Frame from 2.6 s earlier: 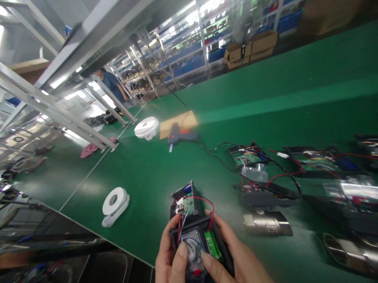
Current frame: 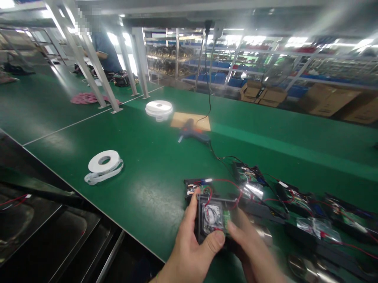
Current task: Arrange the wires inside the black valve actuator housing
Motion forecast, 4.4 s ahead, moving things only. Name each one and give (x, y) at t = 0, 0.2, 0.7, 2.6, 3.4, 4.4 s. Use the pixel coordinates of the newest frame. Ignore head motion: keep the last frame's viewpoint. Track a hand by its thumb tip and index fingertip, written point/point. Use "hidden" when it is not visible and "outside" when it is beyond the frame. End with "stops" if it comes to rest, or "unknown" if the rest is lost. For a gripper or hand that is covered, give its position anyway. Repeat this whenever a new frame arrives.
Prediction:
black actuator housing with wires: (217, 219) (216, 218) (217, 220) (214, 232) (212, 227) (215, 226)
left hand: (221, 231)/(198, 191) (217, 226)/(195, 192) (219, 228)/(199, 192) (210, 233)/(194, 198) (204, 224)/(189, 194) (206, 223)/(188, 193)
right hand: (224, 215)/(221, 198) (222, 216)/(222, 199) (223, 215)/(221, 203) (217, 218)/(212, 203) (225, 233)/(219, 205) (229, 234)/(221, 202)

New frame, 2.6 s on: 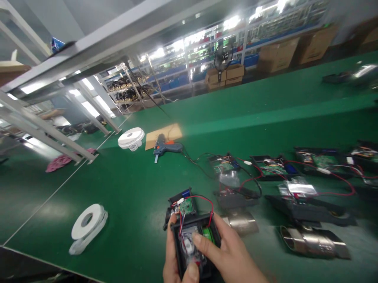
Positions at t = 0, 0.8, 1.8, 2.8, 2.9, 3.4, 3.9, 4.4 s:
black actuator housing with wires: (197, 247) (197, 241) (197, 240) (198, 242) (198, 243) (198, 241) stops
left hand: (187, 254)/(172, 220) (184, 245)/(170, 216) (185, 242)/(169, 216) (176, 235)/(176, 213) (180, 237)/(177, 213) (172, 234)/(174, 214) (168, 238)/(174, 213) (179, 253)/(171, 214)
right hand: (194, 231)/(195, 213) (204, 244)/(202, 212) (203, 245)/(199, 210) (204, 239)/(204, 208) (203, 240)/(204, 209) (204, 238)/(205, 208) (193, 242)/(201, 208) (200, 242)/(205, 208)

